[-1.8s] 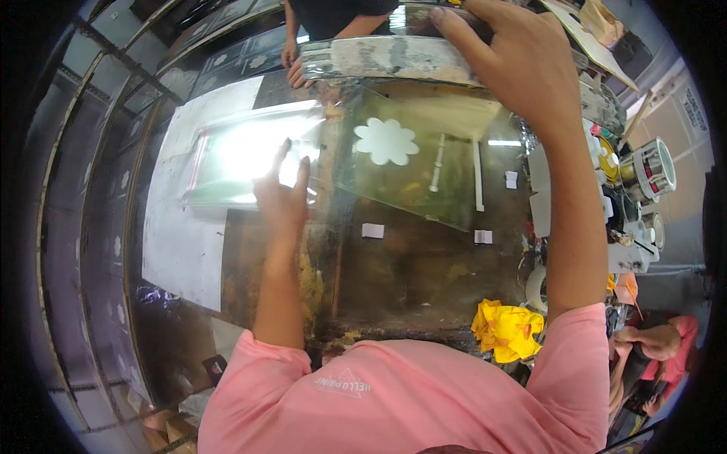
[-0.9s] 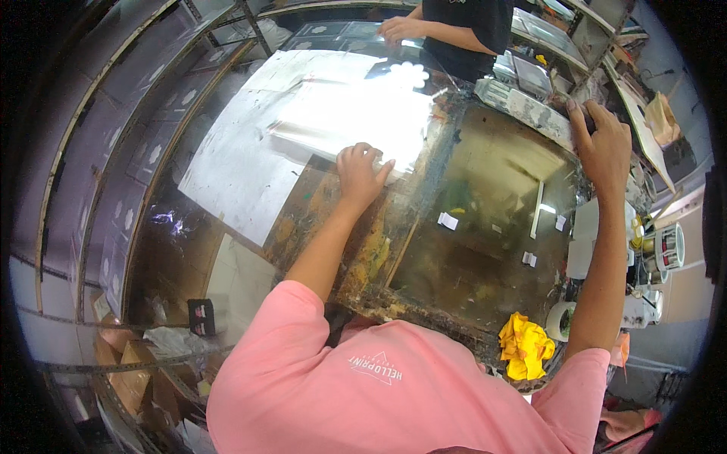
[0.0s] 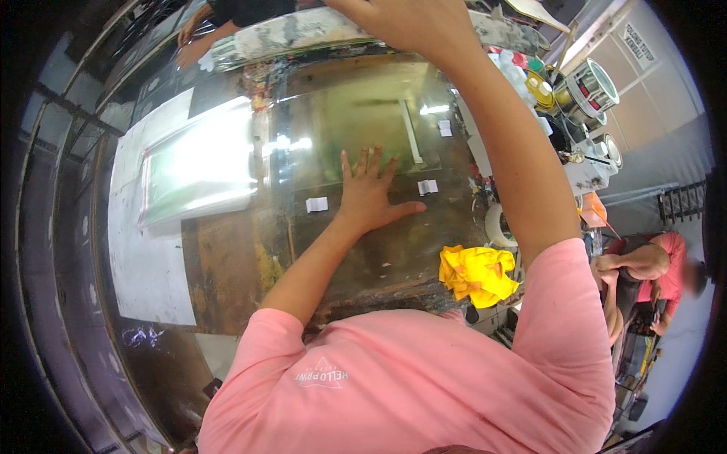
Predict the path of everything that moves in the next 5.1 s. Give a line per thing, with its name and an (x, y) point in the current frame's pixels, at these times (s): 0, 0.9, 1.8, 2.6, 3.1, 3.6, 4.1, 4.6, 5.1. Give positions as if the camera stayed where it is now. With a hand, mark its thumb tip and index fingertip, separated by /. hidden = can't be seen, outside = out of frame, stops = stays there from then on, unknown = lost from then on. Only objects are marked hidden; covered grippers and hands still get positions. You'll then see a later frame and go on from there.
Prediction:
screen printing frame: (358, 25) (345, 27) (370, 123) (365, 120) (374, 106) (365, 52) (355, 31) (349, 44) (349, 47)
wooden squeegee: hidden hidden (384, 175) (376, 122) (393, 146) (387, 30) outside (369, 12) (365, 10)
clear plastic sheet: (350, 136) (355, 138) hidden hidden hidden (357, 130) (291, 124) (198, 131) (181, 68)
left hand: (420, 212)/(393, 156) (429, 213)/(398, 165) (341, 226)/(300, 190) (342, 221)/(293, 182) (322, 181)/(278, 156) (351, 210)/(301, 179) (242, 156)/(221, 142) (227, 170)/(192, 159) (228, 179)/(224, 173)
right hand: outside/(371, 1) outside (368, 194)/(374, 176) (357, 137)/(364, 122) (365, 158)/(378, 137) (335, 37)/(365, 26) (335, 4)/outside (343, 15)/(379, 13) (342, 15)/(376, 8)

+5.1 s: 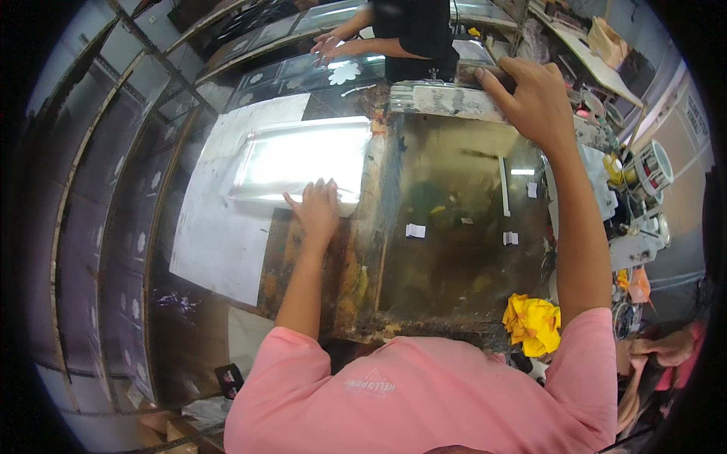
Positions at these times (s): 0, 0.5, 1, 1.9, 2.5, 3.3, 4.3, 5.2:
screen printing frame: (483, 104) (490, 107) (496, 105) (488, 99) (480, 101) (474, 165) (469, 167) (484, 128)
wooden squeegee: (500, 77) (501, 78) (503, 77) hidden hidden (484, 199) (468, 135) (501, 106)
clear plastic sheet: (304, 161) (305, 161) (316, 161) (460, 186) (459, 187) hidden hidden (461, 184)
left hand: (333, 185)/(328, 179) (312, 174)/(317, 175) (344, 154)/(336, 157) (511, 267)/(498, 212) (513, 267)/(498, 214) (437, 232)/(403, 193) (433, 253)/(395, 202) (440, 220)/(392, 177)
right hand: (484, 77)/(505, 76) (478, 76)/(498, 71) (475, 70)/(492, 54) (480, 44)/(502, 55) (478, 56)/(503, 66) (468, 207)/(478, 196) (454, 142)/(462, 134) (477, 108)/(499, 106)

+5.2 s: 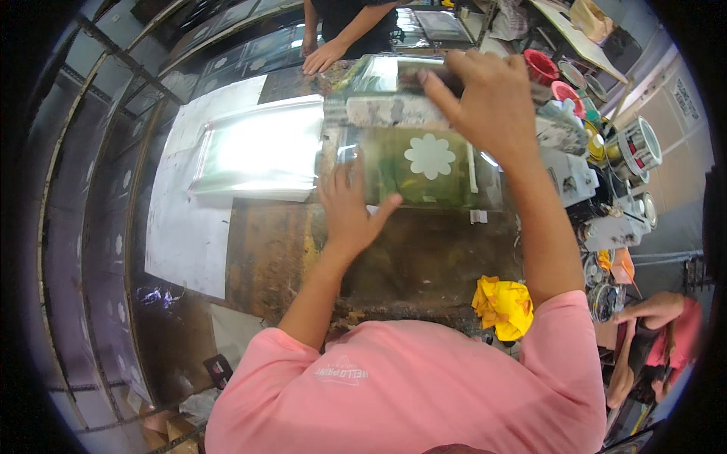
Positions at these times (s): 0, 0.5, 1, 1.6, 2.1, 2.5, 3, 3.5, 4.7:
screen printing frame: (437, 100) (429, 49) (429, 55) (429, 64) (432, 58) (444, 70) (434, 77) (429, 72) (431, 145)
wooden squeegee: (457, 75) (451, 19) (445, 27) (447, 32) hidden hidden hidden hidden (430, 109)
clear plastic sheet: (420, 161) (414, 144) (303, 107) (303, 107) hidden hidden hidden hidden hidden
clear plastic sheet: hidden hidden hidden (261, 148) (357, 159) (411, 159) (419, 164) (422, 161) hidden
left hand: (399, 200)/(345, 157) (373, 157)/(342, 134) (248, 152)/(224, 145) (290, 167)/(282, 172) (418, 202)/(395, 177) (467, 237)/(449, 180) (488, 253)/(476, 191) (481, 228)/(464, 179) (389, 236)/(357, 190)
right hand: (428, 78)/(456, 75) (425, 17)/(453, 15) (431, 29)/(455, 18) (428, 34)/(456, 26) (426, 24)/(459, 35) (425, 15)/(459, 27) (424, 8)/(454, 14) (423, 15)/(459, 21) (414, 117)/(422, 110)

